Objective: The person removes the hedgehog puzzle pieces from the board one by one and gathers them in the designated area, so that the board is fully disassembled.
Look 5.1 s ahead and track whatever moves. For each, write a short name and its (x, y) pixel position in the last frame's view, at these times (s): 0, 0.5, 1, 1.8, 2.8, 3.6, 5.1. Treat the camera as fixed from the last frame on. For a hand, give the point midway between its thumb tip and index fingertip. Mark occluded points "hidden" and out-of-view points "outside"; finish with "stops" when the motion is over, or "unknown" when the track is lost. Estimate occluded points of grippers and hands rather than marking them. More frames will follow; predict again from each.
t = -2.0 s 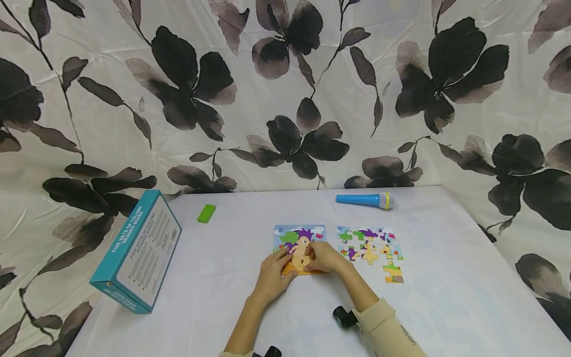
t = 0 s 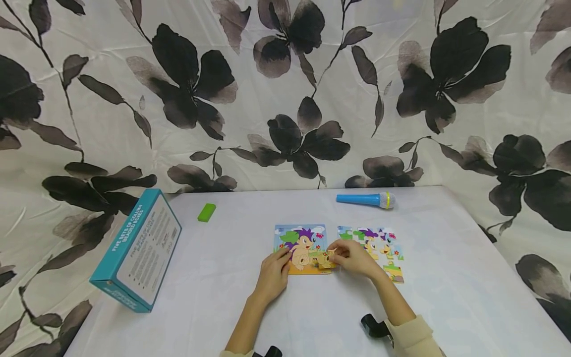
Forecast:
puzzle piece with peach hedgehog belly: (325, 261) (364, 262) (373, 267) (370, 270) stops
right hand: (320, 254) (358, 256) (367, 261) (358, 272) (359, 269) (361, 275) (363, 274)

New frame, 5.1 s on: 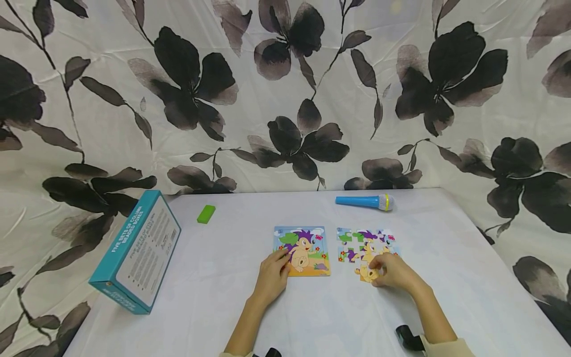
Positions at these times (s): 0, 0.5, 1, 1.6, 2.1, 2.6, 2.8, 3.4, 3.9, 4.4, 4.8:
left hand: (282, 259) (279, 261) (273, 261) stops
right hand: (362, 276) (357, 267) (318, 254) (279, 254) (271, 258) (273, 259) (274, 258) (275, 260) (276, 260) (275, 255) (279, 247)

